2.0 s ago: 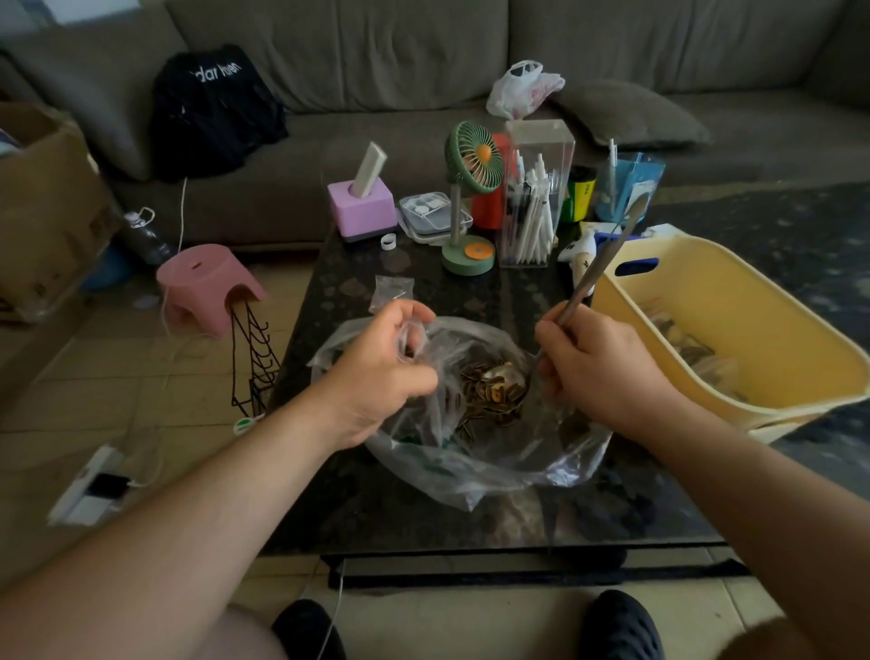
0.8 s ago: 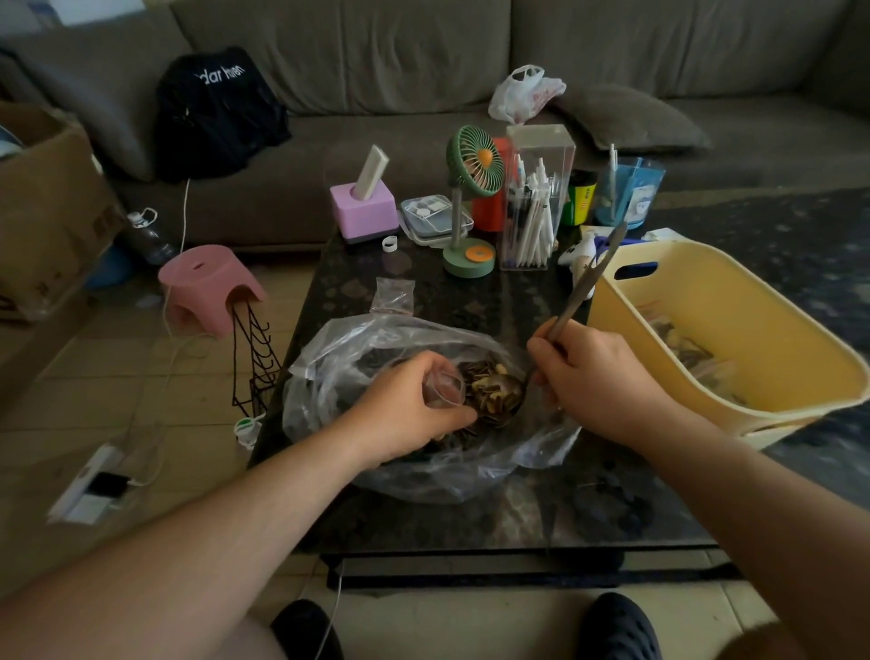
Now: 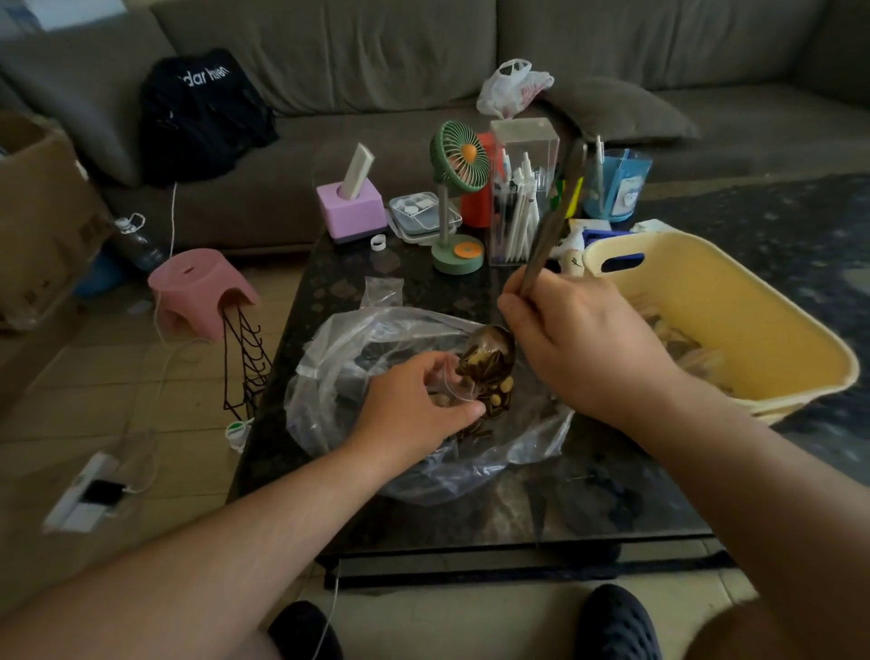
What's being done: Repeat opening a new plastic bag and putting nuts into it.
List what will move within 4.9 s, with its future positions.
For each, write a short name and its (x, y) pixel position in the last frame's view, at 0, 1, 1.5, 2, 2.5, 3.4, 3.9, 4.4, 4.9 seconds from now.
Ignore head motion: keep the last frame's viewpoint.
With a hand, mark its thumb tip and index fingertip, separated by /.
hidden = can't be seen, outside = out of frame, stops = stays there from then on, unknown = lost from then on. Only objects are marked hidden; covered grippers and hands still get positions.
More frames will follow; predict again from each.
long metal spoon: (534, 269) (500, 287) (505, 283) (532, 390) (509, 425) stops
small clear zip bag: (453, 391) (446, 388) (445, 387) (428, 405) (429, 404) (455, 351) stops
left hand: (483, 408)/(461, 358) (479, 401)/(458, 362) (478, 400)/(458, 365) (448, 428)/(439, 396) (437, 397)/(437, 382) (451, 340)/(461, 342) (433, 327)/(436, 322) (424, 322)/(432, 320) (423, 321)/(433, 320)
right hand: (504, 295)/(505, 305) (481, 298)/(483, 302) (482, 296)/(484, 301) (507, 384)/(476, 349) (503, 401)/(458, 375) (487, 327)/(485, 336) (477, 324)/(472, 327) (486, 324)/(479, 328) (484, 321)/(479, 330)

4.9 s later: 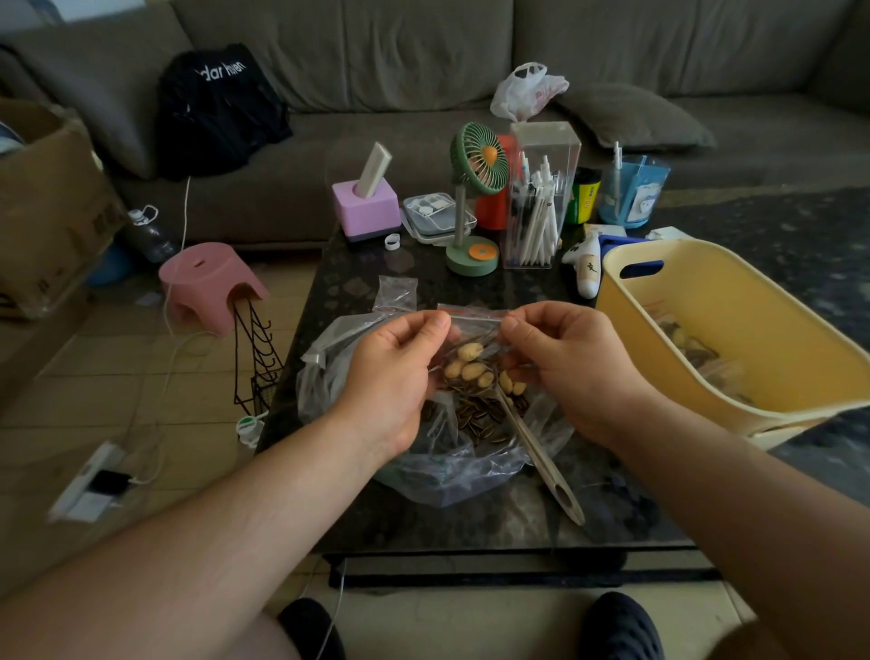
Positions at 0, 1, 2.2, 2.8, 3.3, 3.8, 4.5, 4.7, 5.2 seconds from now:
left hand: (444, 321)/(454, 320) (451, 329)/(460, 326) (460, 328)/(466, 328) (463, 328)/(472, 327) (468, 334)/(480, 333) (464, 332)/(473, 330) (469, 336)/(480, 332) (474, 336)/(482, 330) (467, 324)/(474, 329)
right hand: (506, 323)/(501, 333) (496, 326)/(494, 329) (495, 325)/(489, 327) (492, 326)/(488, 326) (482, 328)/(480, 336) (482, 330)/(479, 336) (482, 334)/(477, 339) (487, 330)/(483, 338) (493, 332)/(498, 337)

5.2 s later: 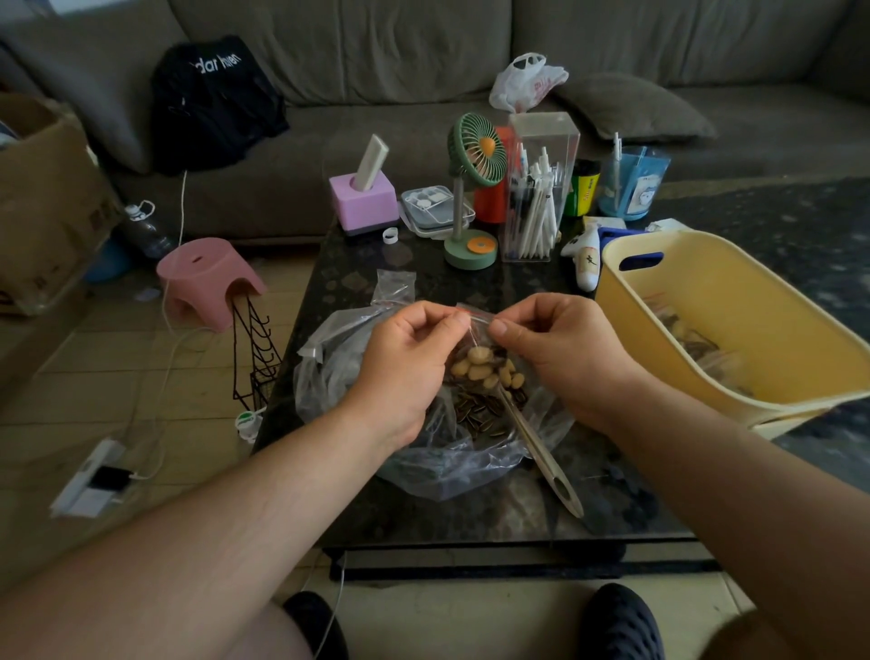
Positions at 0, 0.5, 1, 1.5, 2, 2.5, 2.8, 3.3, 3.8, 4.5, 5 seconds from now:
small clear zip bag: (476, 352) (493, 352) (473, 351) (506, 338) (492, 333) (486, 351) (484, 361) (486, 359) (476, 355) (488, 337) (484, 362)
left hand: (464, 317)/(472, 322) (492, 352)/(492, 328) (463, 348)/(490, 343) (489, 341)/(499, 350) (484, 354)/(489, 343) (492, 368)/(494, 356) (492, 358)/(496, 346) (484, 340)/(495, 342) (464, 335)/(461, 323) (466, 330)/(474, 330) (462, 320)/(471, 315)
right hand: (491, 325)/(496, 330) (510, 317)/(512, 321) (504, 358)/(488, 289) (510, 312)/(507, 326) (492, 328)/(476, 351) (493, 335)/(475, 350) (489, 344)/(473, 354) (489, 336)/(471, 346) (495, 327)/(492, 342) (528, 289)/(504, 327) (505, 293)/(490, 315)

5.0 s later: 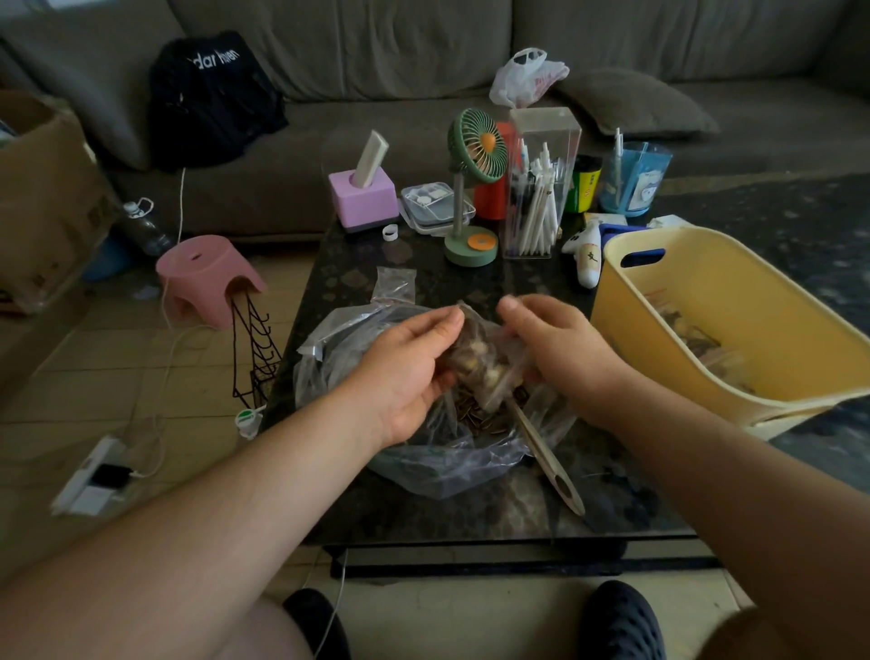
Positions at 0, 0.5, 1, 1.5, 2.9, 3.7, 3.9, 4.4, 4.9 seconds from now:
small clear zip bag: (485, 359) (476, 348) (479, 344) (507, 288) (679, 282) (682, 297) (677, 293) (667, 305) (673, 304)
yellow plastic basket: (725, 331) (725, 331) (725, 331) (725, 331) (776, 355) (809, 371) (811, 367) (814, 363) (799, 352)
left hand: (463, 317)/(471, 312) (470, 323)/(476, 323) (452, 301)/(464, 303) (499, 282)/(506, 266) (690, 315)/(670, 291) (713, 322)/(696, 297) (712, 319)/(694, 296) (707, 319)/(690, 297) (689, 315)/(674, 293)
right hand: (506, 290)/(491, 313) (499, 310)/(486, 327) (485, 324)/(472, 332) (517, 276)/(504, 276) (677, 275)/(684, 263) (687, 300)/(680, 277) (679, 300)/(666, 267) (685, 302)/(669, 293) (697, 274)/(673, 272)

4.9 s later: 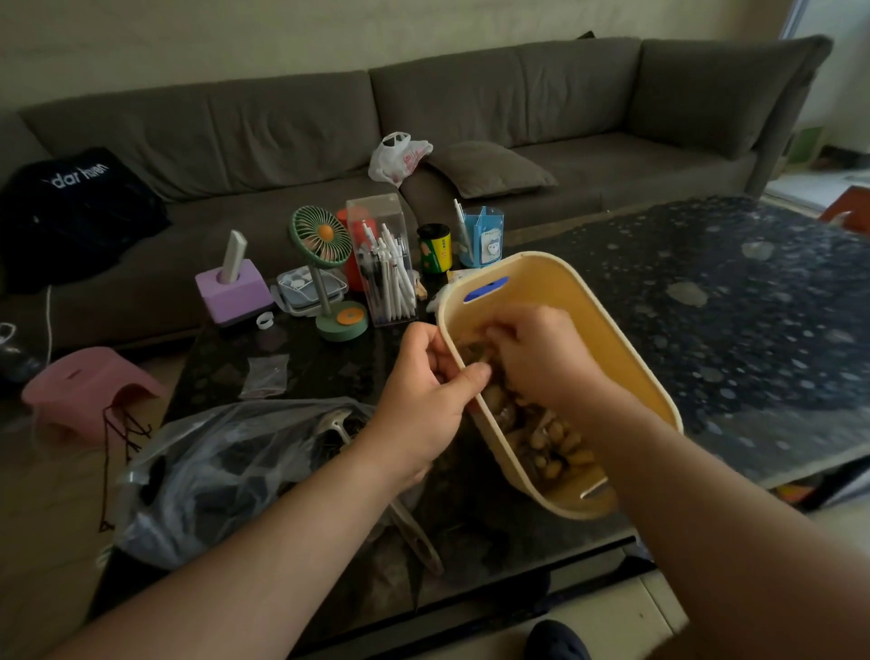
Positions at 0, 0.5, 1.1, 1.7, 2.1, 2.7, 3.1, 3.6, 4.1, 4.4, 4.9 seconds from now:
long metal spoon: (389, 499) (389, 499) (389, 499) (363, 468) (342, 442) (328, 455) (316, 466) (256, 493) stops
large clear plastic bag of nuts: (261, 480) (261, 480) (274, 502) (272, 483) (302, 477) (302, 476) (299, 482) (289, 484) (296, 488) (307, 481) (306, 485)
yellow plastic basket: (557, 385) (525, 383) (505, 376) stops
left hand: (480, 367)/(462, 351) (441, 346)/(441, 349) (279, 473)/(285, 449) (247, 560)/(277, 436) (326, 472)/(332, 442) (333, 518)/(343, 443) (282, 501)/(282, 433) (242, 475)/(271, 440) (279, 479)/(297, 442) (252, 497)/(283, 442) (298, 468)/(288, 430)
right hand: (489, 328)/(472, 330) (468, 350)/(459, 353) (353, 468)/(361, 455) (359, 425)/(377, 437) (356, 431)/(367, 434) (338, 477)/(324, 421) (335, 497)/(321, 437) (287, 509)/(293, 470) (294, 515)/(295, 467) (296, 500)/(299, 464) (283, 498)/(280, 468)

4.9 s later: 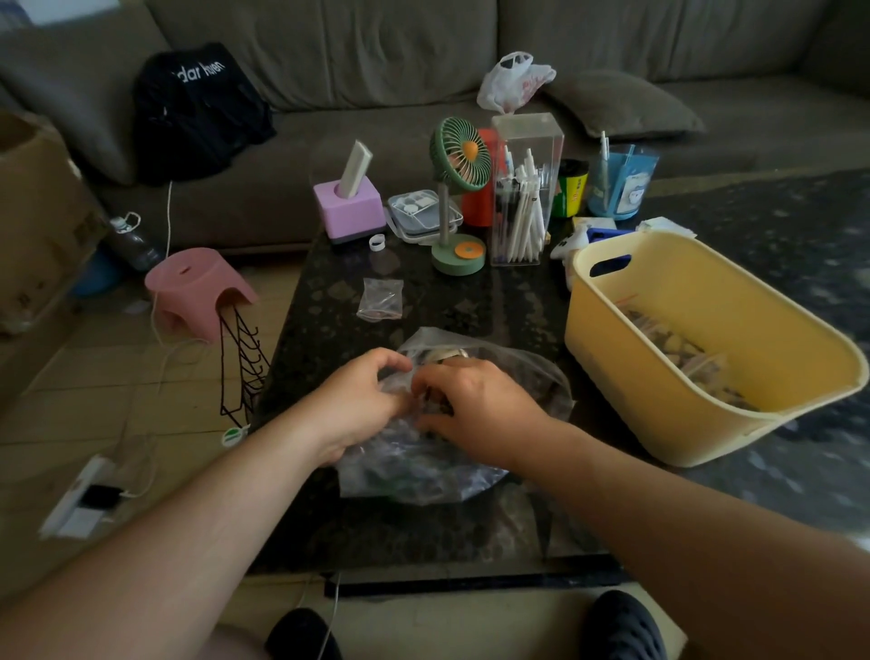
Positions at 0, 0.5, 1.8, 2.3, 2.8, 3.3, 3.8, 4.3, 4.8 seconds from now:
large clear plastic bag of nuts: (442, 415) (437, 416) (416, 425) (419, 412) (416, 409) (420, 405) (449, 411) stops
small clear zip bag: (381, 299) (381, 299) (381, 299) (381, 299) (381, 299) (381, 299) (381, 299) (381, 299) (399, 298)
left hand: (428, 396)/(418, 356) (426, 400)/(428, 385) (423, 426)/(439, 429) (442, 447)/(427, 359) (462, 427)/(435, 369) (454, 461)/(438, 353) (468, 424)/(460, 367) (481, 431)/(466, 380) (390, 313)/(400, 305)
right hand: (415, 423)/(412, 392) (423, 423)/(414, 408) (491, 378)/(474, 356) (506, 344)/(501, 327) (492, 347)/(485, 338) (509, 392)/(496, 379) (511, 427)/(513, 406) (491, 426)/(501, 393) (462, 336)/(453, 330)

